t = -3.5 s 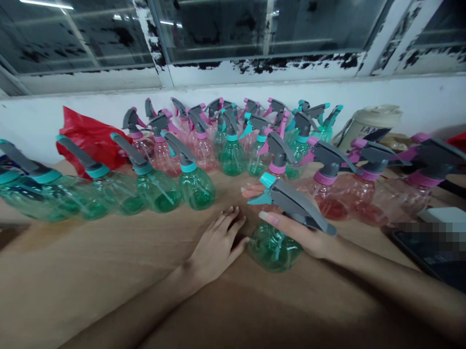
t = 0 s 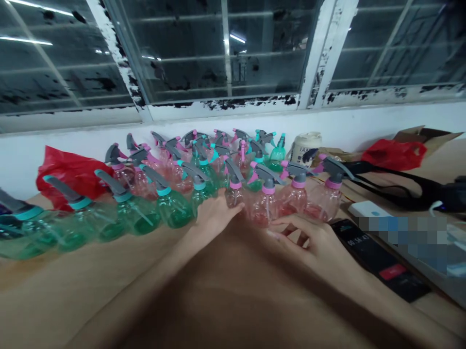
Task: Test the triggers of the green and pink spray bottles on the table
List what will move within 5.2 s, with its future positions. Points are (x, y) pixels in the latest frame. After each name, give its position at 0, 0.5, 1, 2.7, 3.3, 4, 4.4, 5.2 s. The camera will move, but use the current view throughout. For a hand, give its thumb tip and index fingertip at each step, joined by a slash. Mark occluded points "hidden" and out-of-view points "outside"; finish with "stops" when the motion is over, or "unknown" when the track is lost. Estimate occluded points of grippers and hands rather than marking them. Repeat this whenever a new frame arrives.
pink spray bottle: (235, 193) (235, 211) (292, 296) (238, 223) (232, 218) (237, 220) (234, 216) (237, 216)
left hand: (243, 203)/(223, 190) (238, 223)/(219, 208) (289, 300)/(258, 272) (236, 260)/(235, 237) stops
right hand: (274, 235)/(271, 230) (274, 239)/(273, 226) (263, 266)/(265, 232) (250, 217)/(238, 218) (238, 213)/(230, 198) (236, 217)/(232, 205) (232, 222)/(234, 207) (238, 210)/(236, 204)

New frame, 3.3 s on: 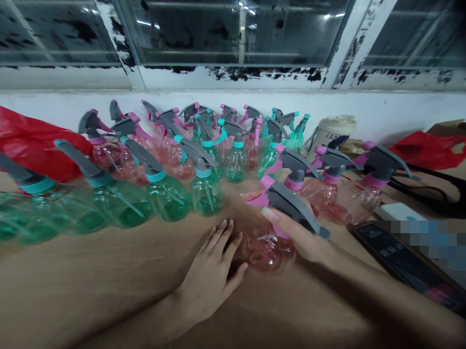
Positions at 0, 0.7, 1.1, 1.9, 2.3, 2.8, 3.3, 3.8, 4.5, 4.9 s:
right hand: (261, 213)/(247, 190) (255, 217)/(247, 200) (253, 226)/(252, 204) (260, 209)/(256, 199) (258, 210)/(257, 202) (257, 214)/(250, 201) (259, 216)/(254, 203) (258, 219)/(252, 208) (260, 215)/(267, 219) (261, 215)/(257, 201)

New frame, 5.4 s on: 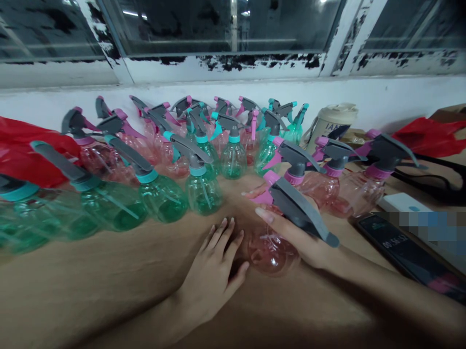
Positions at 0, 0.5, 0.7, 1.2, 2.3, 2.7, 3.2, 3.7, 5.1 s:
pink spray bottle: (277, 235) (277, 235) (280, 237) (281, 237) (242, 188) (243, 180) stops
pink spray bottle: (293, 178) (293, 178) (293, 178) (293, 178) (293, 178) (293, 178) (293, 178) (293, 178) outside
left hand: (243, 263)/(243, 233) (242, 262)/(243, 233) (243, 262)/(243, 234) (243, 260)/(243, 233) (237, 271)/(230, 244) (237, 271)/(231, 245) (236, 271)/(231, 246) (233, 264)/(232, 242) (342, 319)/(321, 248)
right hand: (260, 214)/(253, 199) (259, 211)/(256, 206) (260, 213)/(266, 222) (256, 243)/(253, 210) (242, 196)/(253, 175) (246, 188)/(251, 167) (248, 201)/(254, 165) (317, 203)/(318, 189) (390, 282)/(347, 247)

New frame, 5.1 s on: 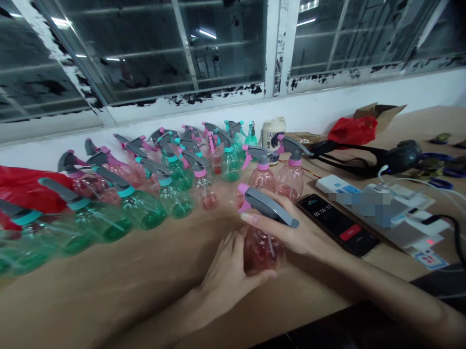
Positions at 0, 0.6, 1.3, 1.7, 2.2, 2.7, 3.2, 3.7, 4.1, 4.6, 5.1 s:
pink spray bottle: (264, 236) (224, 209) (199, 201) (196, 202) (196, 204) (193, 202) (192, 204) (194, 206) (195, 207) (192, 205) (191, 206)
left hand: (270, 270)/(255, 224) (220, 255)/(216, 223) (215, 250)/(214, 229) (215, 250)/(214, 229) (215, 250)/(214, 229) (216, 250)/(214, 229) (216, 251)/(216, 232) stops
right hand: (243, 220)/(240, 211) (219, 191)/(218, 191) (203, 185)/(211, 197) (204, 190)/(208, 198) (202, 191)/(201, 194) (199, 194)/(195, 192) (196, 196)/(210, 202) (200, 197)/(196, 193) (201, 198)/(200, 196) (200, 194)/(210, 203) (199, 198)/(200, 194)

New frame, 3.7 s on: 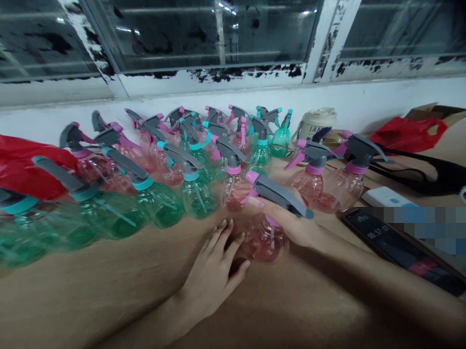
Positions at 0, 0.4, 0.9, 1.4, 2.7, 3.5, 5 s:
right hand: (250, 203)/(240, 194) (250, 204)/(243, 199) (251, 198)/(257, 210) (250, 204)/(245, 197) (253, 195)/(258, 211) (252, 198)/(248, 198) (247, 217)/(270, 225)

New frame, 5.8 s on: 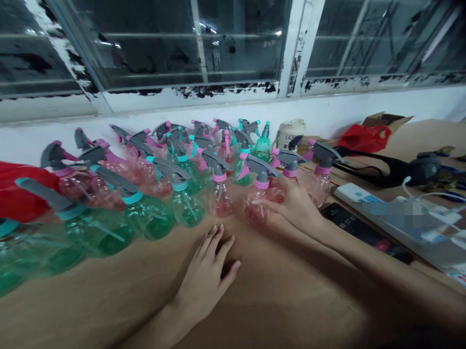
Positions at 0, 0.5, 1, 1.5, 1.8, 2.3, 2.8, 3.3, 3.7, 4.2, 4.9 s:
pink spray bottle: (260, 195) (252, 181) stops
pink spray bottle: (289, 175) (289, 175) (289, 175) (289, 175) (287, 180) (297, 216) (305, 246) (287, 238) (277, 225) (276, 222) (274, 224)
left hand: (236, 262)/(234, 239) (235, 261)/(234, 238) (236, 261)/(234, 237) (234, 260)/(234, 236) (231, 257)/(235, 238) (280, 259)/(267, 221) (302, 273)/(285, 228) (274, 273)/(262, 227) (244, 266)/(241, 232) (243, 265)/(240, 234) (245, 266)/(241, 240)
right hand: (256, 201)/(264, 180) (250, 183)/(260, 170) (250, 187)/(261, 168) (302, 187)/(304, 181) (282, 184)/(295, 165) (290, 229)/(299, 205) (301, 250)/(287, 194) (279, 210)/(260, 201) (267, 201)/(257, 209) (267, 194)/(250, 200) (261, 200)/(248, 197)

